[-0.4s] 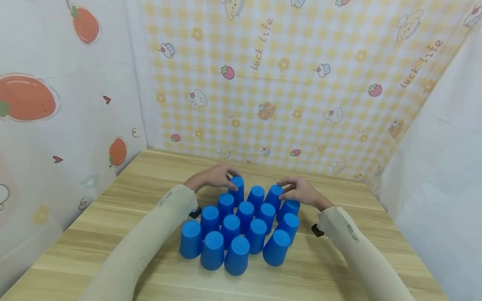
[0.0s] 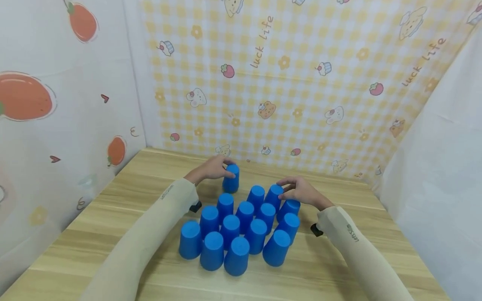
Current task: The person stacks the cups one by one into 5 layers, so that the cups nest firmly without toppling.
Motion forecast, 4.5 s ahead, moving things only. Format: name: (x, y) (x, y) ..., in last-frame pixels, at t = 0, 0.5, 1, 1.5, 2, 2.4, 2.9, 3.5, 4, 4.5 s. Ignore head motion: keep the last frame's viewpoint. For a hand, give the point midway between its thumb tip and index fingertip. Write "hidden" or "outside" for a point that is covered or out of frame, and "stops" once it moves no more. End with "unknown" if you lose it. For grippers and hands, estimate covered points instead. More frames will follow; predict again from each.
blue plastic cup: (274, 196) (274, 195) (274, 195) (275, 193) (276, 185) (278, 180) (273, 176) (273, 175) (267, 168) (257, 170)
left hand: (233, 171) (233, 164) (234, 164) (233, 164) (228, 161) (234, 177) (235, 198) (230, 203) (227, 198) (226, 198)
right hand: (275, 191) (274, 189) (274, 189) (277, 185) (279, 177) (279, 171) (272, 168) (273, 167) (268, 160) (257, 161)

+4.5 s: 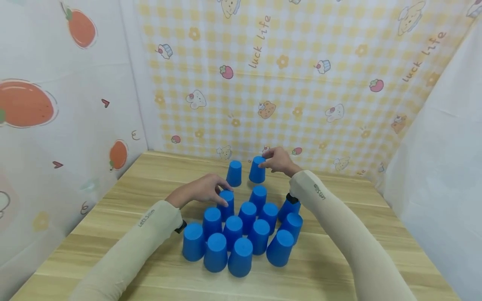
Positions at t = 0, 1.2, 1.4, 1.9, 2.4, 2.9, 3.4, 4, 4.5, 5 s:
blue plastic cup: (258, 170) (250, 176) stops
blue plastic cup: (227, 204) (226, 204) (226, 204) (226, 203) (226, 204) (225, 203) (221, 193) (220, 181) (218, 176) (219, 173)
left hand: (228, 198) (227, 200) (227, 200) (227, 200) (227, 202) (227, 199) (225, 188) (220, 173) (219, 169) (219, 167)
right hand: (258, 161) (250, 168) (250, 169) (253, 167) (256, 166) (259, 176) (259, 182) (259, 189) (260, 192) (258, 195)

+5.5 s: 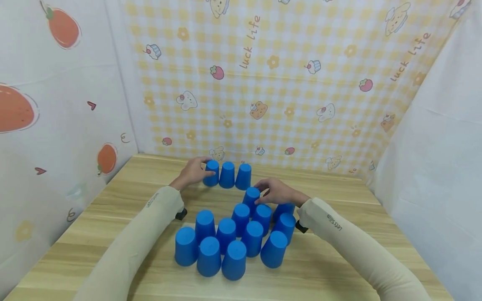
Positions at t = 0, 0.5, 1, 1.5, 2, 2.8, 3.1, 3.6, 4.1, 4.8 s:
blue plastic cup: (251, 198) (250, 198) (250, 198) (250, 198) (252, 195) (258, 188) (261, 185) (267, 182) (265, 179) (260, 179)
left hand: (211, 166) (208, 166) (207, 166) (208, 165) (208, 173) (221, 195) (221, 207) (216, 217) (212, 220) (210, 214)
right hand: (250, 197) (249, 197) (249, 197) (249, 196) (251, 191) (259, 181) (263, 180) (268, 177) (266, 174) (261, 174)

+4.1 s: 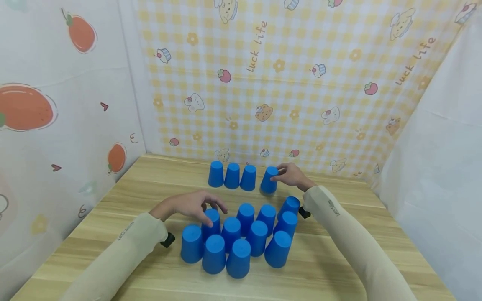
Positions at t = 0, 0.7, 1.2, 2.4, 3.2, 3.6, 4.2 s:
right hand: (271, 175) (266, 175) (265, 177) (266, 176) (272, 176) (276, 181) (283, 189)

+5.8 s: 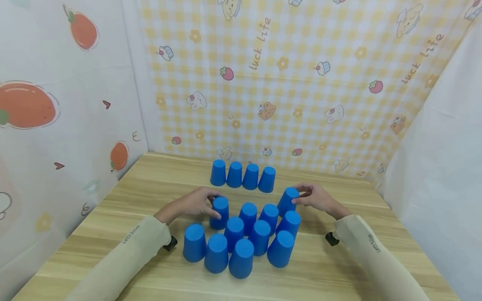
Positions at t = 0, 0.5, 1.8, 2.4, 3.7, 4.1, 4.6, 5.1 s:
blue plastic cup: (219, 213) (220, 212) (221, 202) (221, 200) (226, 185) (226, 179) (228, 168) (230, 159)
blue plastic cup: (288, 201) (286, 196) (283, 182) stops
left hand: (221, 209) (220, 209) (221, 196) (222, 195) (222, 179) (222, 173) (223, 161) (225, 152)
right hand: (290, 195) (288, 188) (284, 175) (284, 176) (295, 188) (295, 199) (298, 204) (299, 214)

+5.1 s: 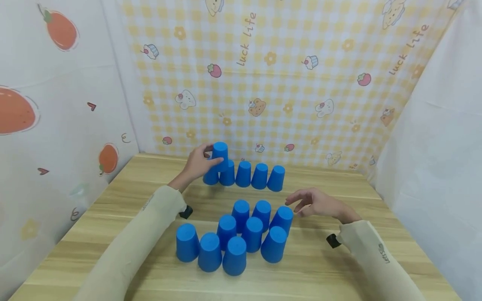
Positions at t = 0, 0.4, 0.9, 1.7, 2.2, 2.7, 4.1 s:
left hand: (215, 151) (212, 147) (213, 146) (214, 149) (207, 155) (200, 164) (224, 213)
right hand: (290, 209) (286, 214) (283, 216) (282, 218) (282, 218) (283, 219) (285, 205)

